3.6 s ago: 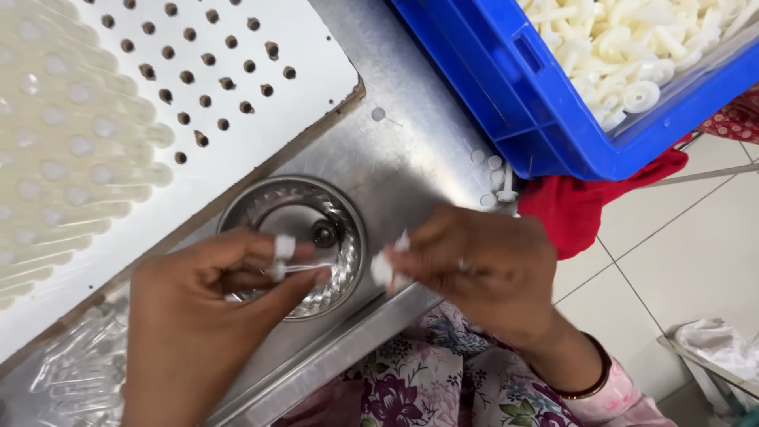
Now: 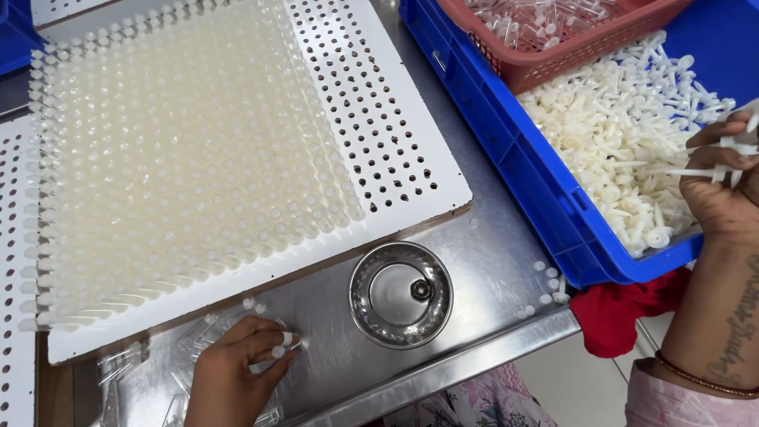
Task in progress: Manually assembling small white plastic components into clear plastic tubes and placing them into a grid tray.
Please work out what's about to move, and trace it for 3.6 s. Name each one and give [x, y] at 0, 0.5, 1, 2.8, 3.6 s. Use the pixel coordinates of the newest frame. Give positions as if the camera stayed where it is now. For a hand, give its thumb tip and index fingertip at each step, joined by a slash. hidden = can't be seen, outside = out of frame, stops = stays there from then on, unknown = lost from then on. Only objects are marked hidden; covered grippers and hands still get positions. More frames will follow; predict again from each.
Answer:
clear plastic tube: [286, 348] [315, 350] [393, 306] hidden hidden
bunch of white plastic applicators: [729, 157] [704, 152] hidden [499, 338] [480, 281]
left hand: [298, 351]/[293, 329] [321, 364]/[320, 346] [385, 321]/[391, 305] [225, 122]/[190, 109] [378, 362]/[378, 344]
right hand: [755, 132]/[749, 115] [724, 145]/[714, 150] [599, 221]/[600, 212] [486, 337]/[482, 328] [448, 283]/[463, 277]

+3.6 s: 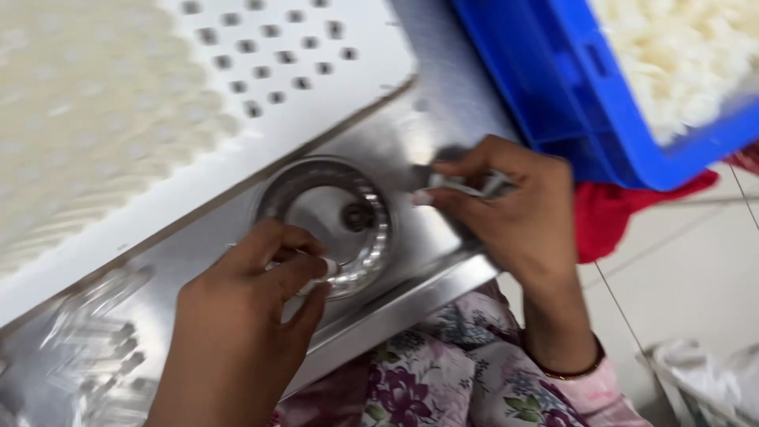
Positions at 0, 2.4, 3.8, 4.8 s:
bunch of white plastic applicators: [468, 185] [549, 160] [475, 233] [479, 239]
left hand: [336, 301]/[334, 281] outside [374, 252]/[364, 236] unknown
right hand: [424, 191]/[444, 181] [527, 159]/[536, 124] [439, 246]/[450, 227] [499, 264]/[496, 235]

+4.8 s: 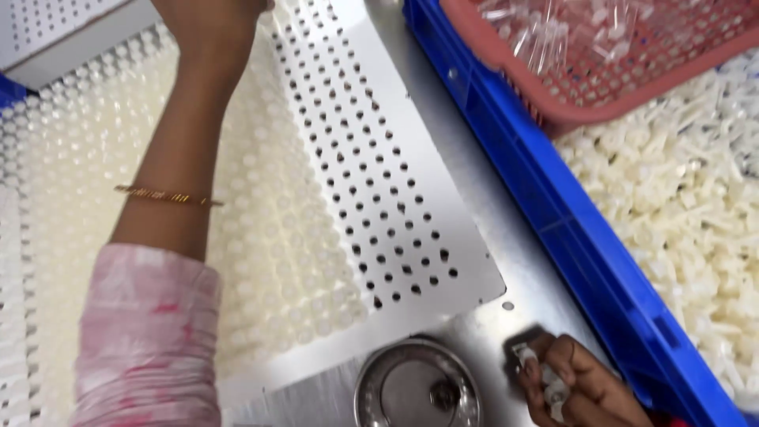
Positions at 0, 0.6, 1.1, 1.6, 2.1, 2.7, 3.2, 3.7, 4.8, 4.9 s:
clear plastic tube: hidden hidden [251, 413] [401, 404] [387, 409] [360, 369] hidden hidden hidden hidden
bunch of white plastic applicators: [546, 382] [569, 347] [545, 361] [535, 358] [519, 413] [545, 389] [570, 365] [595, 341] [566, 377] [569, 379]
right hand: [568, 416]/[564, 383] [573, 371]/[557, 330] [536, 354]/[523, 324] [504, 348]/[516, 345] outside/[511, 420] [517, 388]/[504, 355] [566, 379]/[543, 361] [587, 354]/[568, 331] [545, 374]/[546, 356] [540, 370]/[545, 357]

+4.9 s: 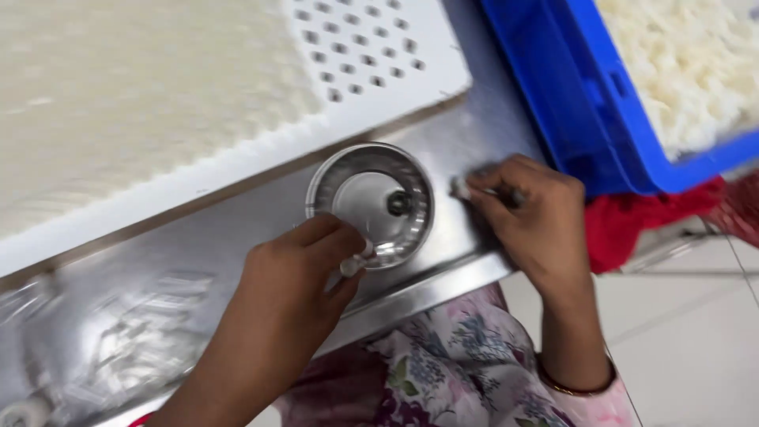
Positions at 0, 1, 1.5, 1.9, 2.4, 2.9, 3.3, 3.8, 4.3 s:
clear plastic tube: [356, 261] [411, 240] hidden hidden hidden hidden hidden hidden hidden
bunch of white plastic applicators: [492, 193] [456, 227] [507, 214] [524, 192] [514, 208] [531, 205] [530, 191] [492, 195] [477, 188]
left hand: [352, 280]/[356, 248] [416, 256]/[407, 232] unknown
right hand: [471, 191]/[475, 179] [453, 249]/[462, 239] [505, 238]/[503, 240] [548, 199]/[526, 193] [520, 208]/[510, 194] [525, 198]/[513, 200] [528, 186]/[515, 185] [483, 196]/[491, 191] [472, 192]/[479, 186]

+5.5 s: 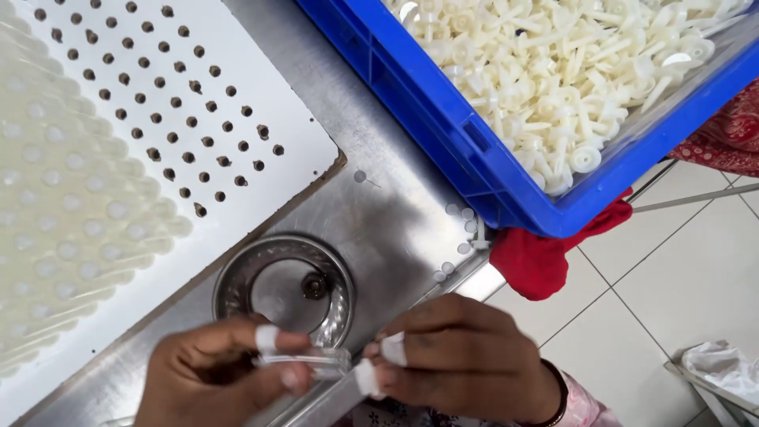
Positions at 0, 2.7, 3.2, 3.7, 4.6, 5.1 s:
clear plastic tube: hidden hidden outside [163, 417] [140, 425] [253, 389]
left hand: [295, 375]/[295, 349] outside/[114, 395] outside/[152, 389] [189, 409]/[177, 385] [172, 405]/[159, 396] [261, 385]/[247, 380]

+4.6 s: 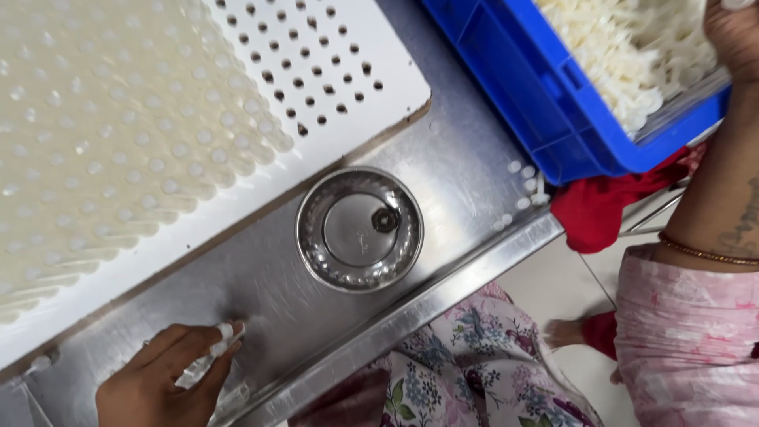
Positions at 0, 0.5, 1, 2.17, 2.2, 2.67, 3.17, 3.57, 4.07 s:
clear plastic tube: [208, 358] [345, 303] [377, 252] [340, 347] [340, 344] [381, 271] [221, 27] outside hidden
bunch of white plastic applicators: [738, 5] hidden hidden [481, 244] [477, 245] [456, 268] [445, 247] [457, 209] [444, 217]
left hand: [236, 345]/[226, 333] [350, 303]/[343, 293] [367, 268]/[372, 253] [355, 351]/[343, 328] [355, 346]/[343, 326] [354, 276]/[338, 268] outside outside outside

